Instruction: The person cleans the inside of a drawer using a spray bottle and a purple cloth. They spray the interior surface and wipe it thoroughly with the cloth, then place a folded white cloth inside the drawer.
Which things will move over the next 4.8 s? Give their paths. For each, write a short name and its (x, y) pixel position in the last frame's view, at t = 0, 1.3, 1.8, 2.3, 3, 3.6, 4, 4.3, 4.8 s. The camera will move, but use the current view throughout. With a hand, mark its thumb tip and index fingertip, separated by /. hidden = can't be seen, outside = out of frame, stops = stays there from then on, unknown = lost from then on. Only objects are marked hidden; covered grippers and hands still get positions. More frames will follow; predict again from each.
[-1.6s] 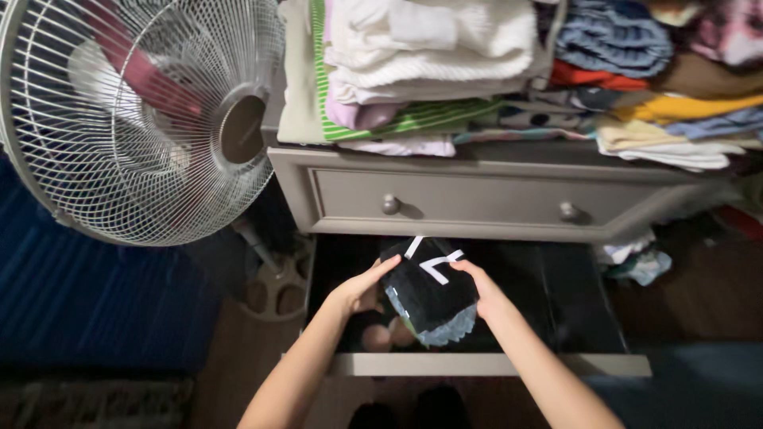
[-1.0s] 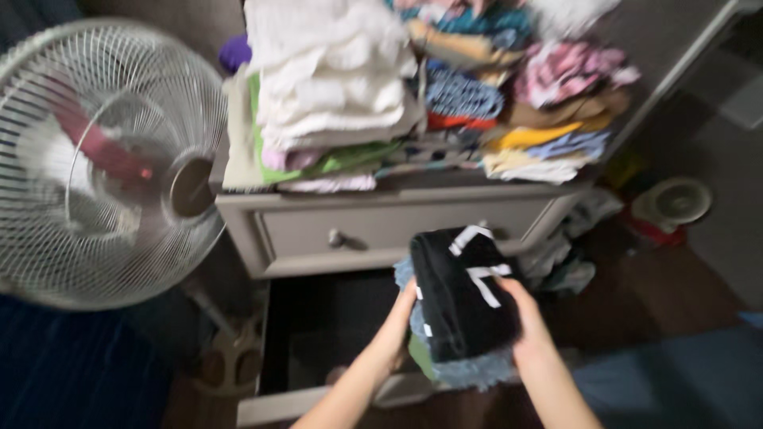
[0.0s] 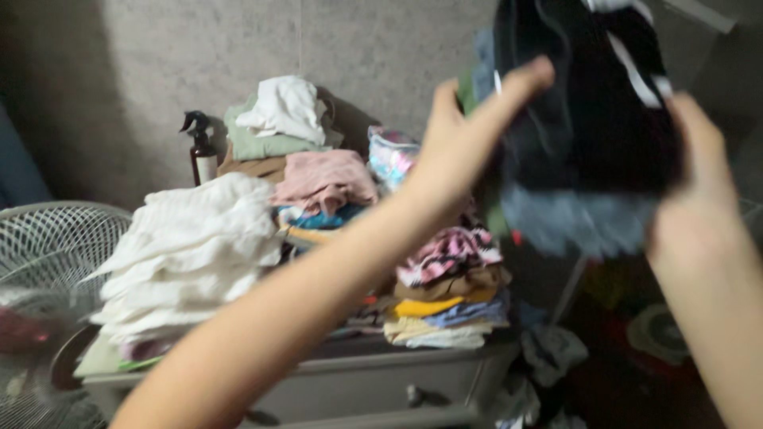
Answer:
stack of folded clothes with black garment on top: (575, 131) (360, 140) stops
left hand: (540, 72)/(497, 85) (359, 85)/(351, 103) (338, 108)/(328, 99) (195, 420)/(206, 393) outside outside outside outside (39, 420)/(51, 398)
right hand: (679, 97)/(637, 94) (419, 160)/(426, 140) (427, 148)/(433, 132) unknown

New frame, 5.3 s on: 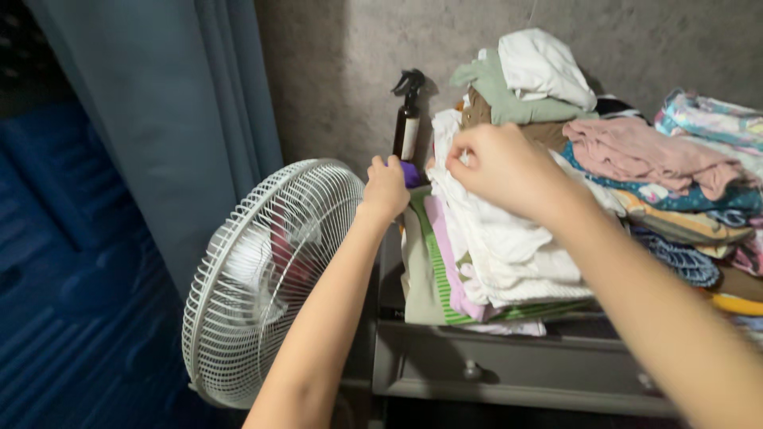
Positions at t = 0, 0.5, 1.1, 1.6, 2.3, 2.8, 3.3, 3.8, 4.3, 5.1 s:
purple cloth: (408, 174) (410, 172) (392, 131) (380, 131) (363, 102) (320, 285) outside outside outside outside
brown spray bottle: (407, 123) (407, 123) (407, 123) (412, 113) (406, 71) (428, 234) (607, 428) outside outside outside
left hand: (405, 189)/(396, 162) (410, 188)/(399, 154) (396, 146)/(375, 132) (374, 121)/(367, 121) (342, 80)/(337, 77) (276, 263)/(308, 239) (400, 395)/(422, 389) outside outside outside
right hand: (453, 166)/(453, 159) (433, 143)/(422, 136) (436, 110)/(430, 107) (416, 97)/(419, 66) (427, 21)/(445, 24) (513, 215)/(529, 208) (638, 396)/(651, 390) (734, 418)/(730, 407) (593, 404)/(581, 405) (539, 423)/(545, 419)

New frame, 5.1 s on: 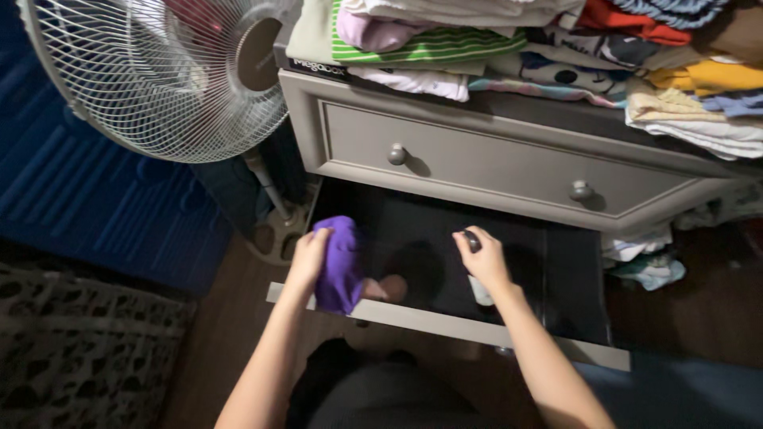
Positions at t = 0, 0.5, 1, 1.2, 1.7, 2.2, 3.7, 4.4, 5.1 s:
purple cloth: (339, 265) (359, 260) (386, 234) (358, 231) (351, 248) (353, 252) (323, 241) (370, 238) (269, 41)
brown spray bottle: (479, 274) (540, 286) (552, 293) (538, 299) (452, 259) (428, 237) (629, 336) (558, 231) outside
left hand: (328, 230)/(334, 236) (345, 229)/(354, 232) (375, 210)/(379, 202) (348, 205)/(350, 197) (336, 220)/(341, 220) (343, 227)/(346, 223) (310, 208)/(314, 205) (372, 197)/(373, 194) outside
right hand: (457, 234)/(465, 233) (543, 237)/(544, 246) (551, 253)/(549, 257) (517, 270)/(519, 269) (444, 222)/(437, 224) (401, 147)/(391, 164) (560, 275)/(571, 291) (598, 132)/(563, 144) outside

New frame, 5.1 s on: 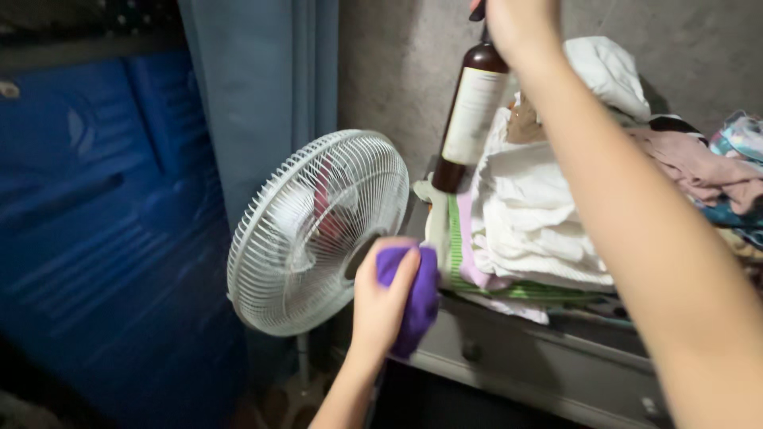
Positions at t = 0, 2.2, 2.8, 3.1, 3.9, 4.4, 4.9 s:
purple cloth: (412, 298) (386, 324) outside outside outside outside outside
brown spray bottle: (472, 110) (419, 149) hidden hidden hidden hidden hidden
gray drawer with black interior: (477, 403) (477, 403) (477, 403) (477, 403) (477, 403) (602, 427) outside
left hand: (415, 259)/(413, 251) (400, 319)/(411, 310) (489, 395)/(492, 385) (441, 415)/(441, 401) (370, 425)/(360, 422) (373, 426)/(364, 420) (373, 419)/(365, 415)
right hand: outside/(482, 3) (513, 218)/(512, 199) (495, 422)/(511, 382) outside outside/(515, 421) outside outside

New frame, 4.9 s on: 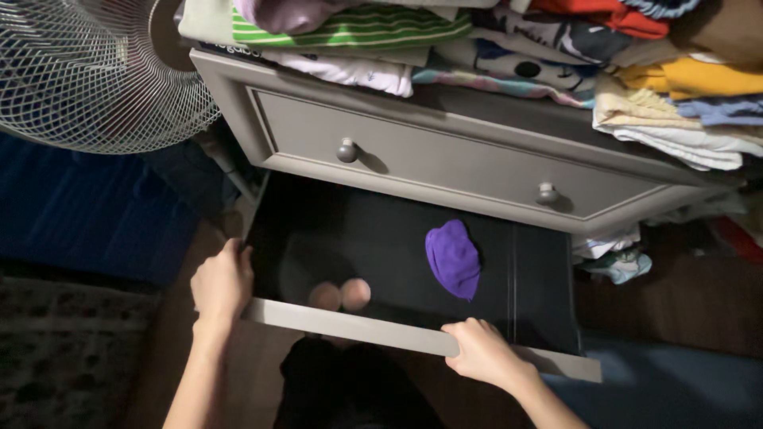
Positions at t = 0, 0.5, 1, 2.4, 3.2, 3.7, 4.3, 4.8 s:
purple cloth: (453, 257) (453, 257) (453, 257) (453, 257) (439, 281) (479, 250) (370, 218) (431, 226)
gray drawer with black interior: (411, 274) (408, 265) (408, 270) (418, 299) (404, 307) (403, 294) (408, 286) (404, 281)
left hand: (247, 248)/(241, 245) (248, 243)/(243, 242) (239, 236)/(229, 231) (253, 288)/(240, 281) (248, 294)/(239, 285) (266, 267)/(252, 234) (261, 265)/(248, 235) (262, 259)/(255, 232)
right hand: (452, 356)/(445, 345) (551, 277)/(569, 282) (562, 278)/(572, 284) (560, 319)/(568, 330) (432, 285)/(438, 253) (475, 248)/(492, 231) (395, 236)/(388, 227) (425, 217)/(444, 212)

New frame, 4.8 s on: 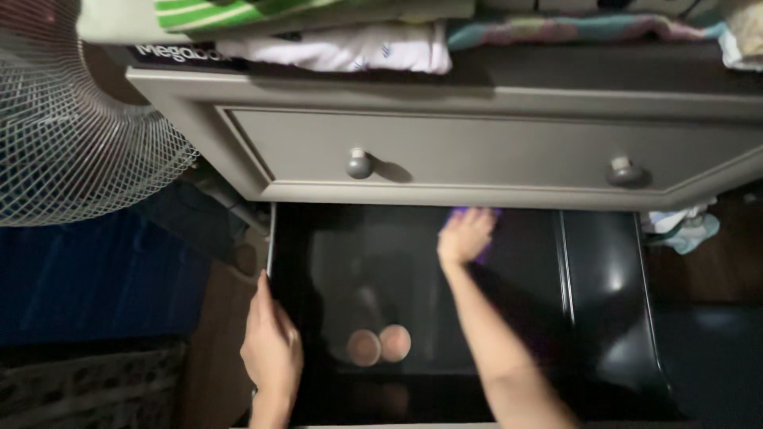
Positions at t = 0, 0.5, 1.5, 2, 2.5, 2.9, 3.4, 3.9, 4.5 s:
purple cloth: (472, 229) (350, 227) (369, 256) (380, 272) (355, 317) (371, 206) (319, 246) (310, 201) (317, 366)
left hand: (277, 304)/(262, 273) (273, 304)/(259, 274) (270, 300)/(261, 273) (270, 299)/(261, 270) (265, 297)/(253, 268) (273, 289)/(271, 273) (271, 291)/(270, 274) (264, 291)/(267, 267) (260, 293)/(262, 270)
right hand: (456, 212)/(476, 203) (370, 242)/(359, 220) (321, 229)/(323, 200) (412, 273)/(398, 265) (376, 321)/(362, 314) (365, 214)/(374, 191) (324, 258)/(319, 238) (320, 170)/(308, 173) (319, 295)/(312, 304)

